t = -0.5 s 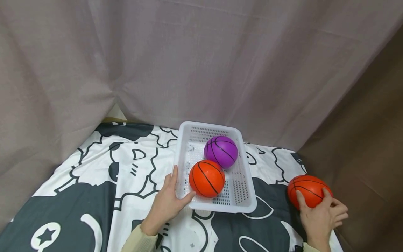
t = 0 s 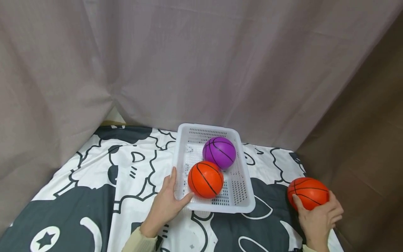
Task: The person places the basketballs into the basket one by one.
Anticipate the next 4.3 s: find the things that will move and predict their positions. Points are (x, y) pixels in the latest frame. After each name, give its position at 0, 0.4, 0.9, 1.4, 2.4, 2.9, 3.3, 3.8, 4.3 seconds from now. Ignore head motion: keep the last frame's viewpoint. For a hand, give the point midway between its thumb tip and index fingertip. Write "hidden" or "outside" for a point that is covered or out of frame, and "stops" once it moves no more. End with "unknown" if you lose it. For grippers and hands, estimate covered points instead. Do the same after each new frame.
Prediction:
orange basketball: (309, 194) (310, 196) (308, 197) (302, 191) (288, 184) (280, 183) (273, 183) (269, 182) (264, 181)
right hand: (318, 193) (319, 195) (320, 196) (315, 189) (300, 183) (292, 181) (285, 181) (280, 181) (279, 179)

